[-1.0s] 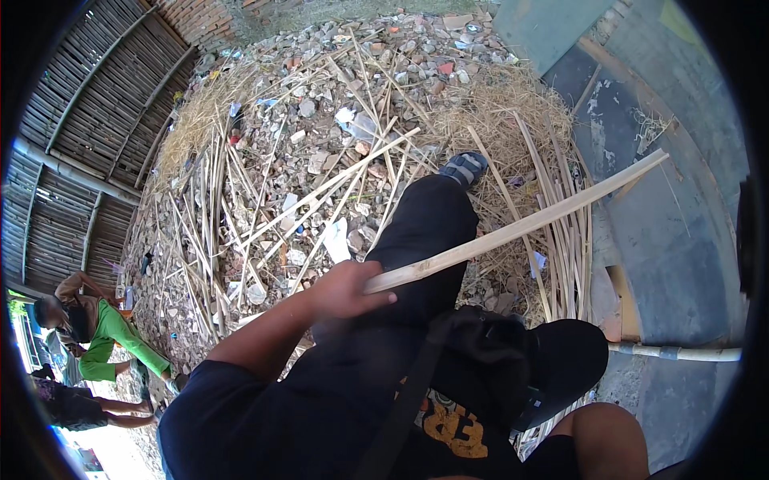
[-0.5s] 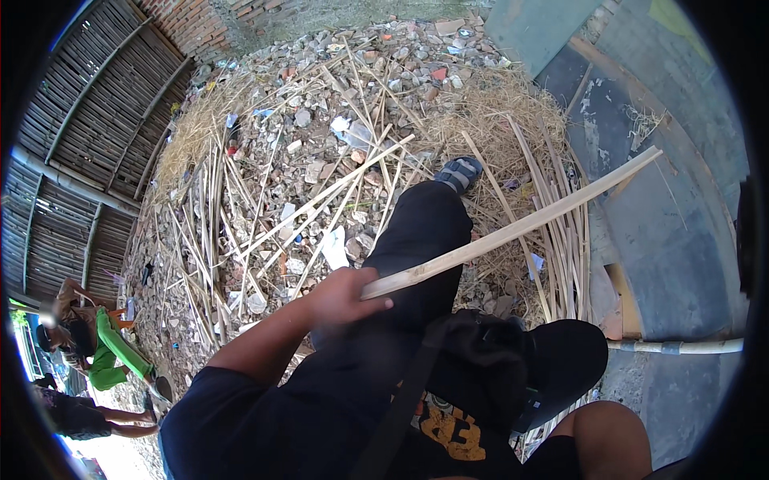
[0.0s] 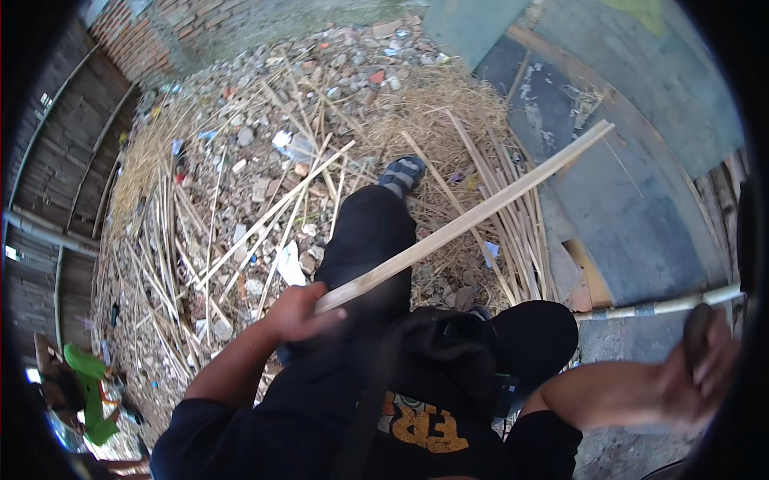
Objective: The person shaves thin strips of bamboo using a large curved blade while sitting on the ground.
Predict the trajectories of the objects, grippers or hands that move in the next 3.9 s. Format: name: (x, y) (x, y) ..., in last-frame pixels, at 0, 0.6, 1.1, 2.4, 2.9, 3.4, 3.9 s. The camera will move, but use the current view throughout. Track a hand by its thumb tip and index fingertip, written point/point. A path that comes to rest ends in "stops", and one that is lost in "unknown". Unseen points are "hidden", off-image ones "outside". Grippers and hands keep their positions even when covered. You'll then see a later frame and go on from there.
long pale bamboo strip: (469, 220) (443, 198) (440, 200) (441, 182) (442, 185) (439, 190) (438, 197)
large curved machete: (698, 336) (434, 196) (437, 204) (494, 148) (476, 168) (480, 157) (505, 143)
left hand: (341, 316)/(320, 307) (326, 304)/(312, 305) stops

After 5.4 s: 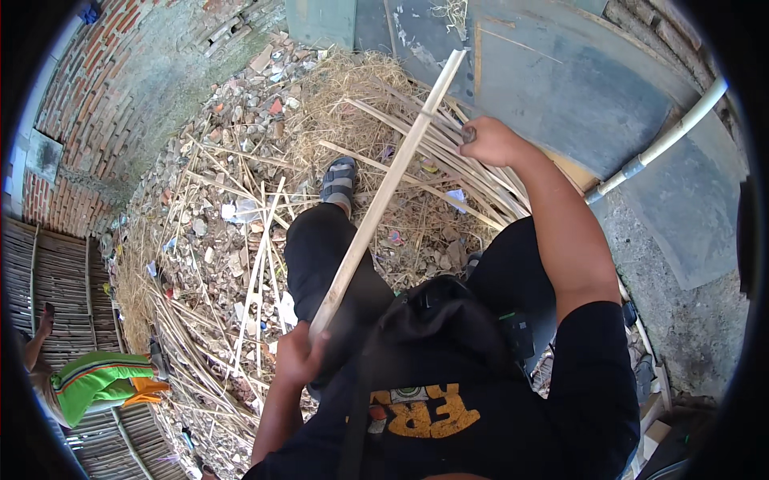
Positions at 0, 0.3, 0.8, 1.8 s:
large curved machete: (423, 112) (392, 135) (407, 100) (431, 85)
right hand: (461, 149)/(464, 135) (451, 170)/(450, 152) (461, 146)/(460, 130) (465, 140)/(474, 122)

